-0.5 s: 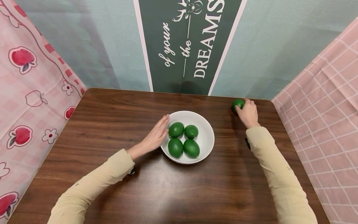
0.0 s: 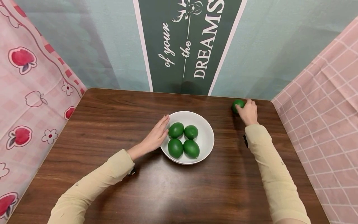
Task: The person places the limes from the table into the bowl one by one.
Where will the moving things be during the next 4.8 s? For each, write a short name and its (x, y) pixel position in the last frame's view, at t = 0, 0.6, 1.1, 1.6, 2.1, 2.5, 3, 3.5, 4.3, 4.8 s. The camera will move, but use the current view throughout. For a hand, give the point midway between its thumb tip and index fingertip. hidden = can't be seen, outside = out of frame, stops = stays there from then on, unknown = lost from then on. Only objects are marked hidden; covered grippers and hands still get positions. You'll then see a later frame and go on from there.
green lime: (238, 106) (238, 106) (238, 105) (237, 107) (237, 106) (238, 104) (237, 103) (233, 103) (227, 109) (222, 112)
right hand: (247, 101) (248, 101) (244, 101) (242, 104) (241, 103) (241, 102) (240, 101) (236, 101) (229, 107) (223, 110)

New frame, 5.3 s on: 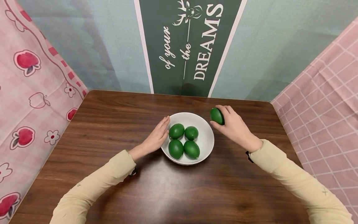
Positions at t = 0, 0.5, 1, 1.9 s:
green lime: (218, 116) (211, 122) (207, 128) hidden
right hand: (218, 115) (212, 121) (208, 126) unknown

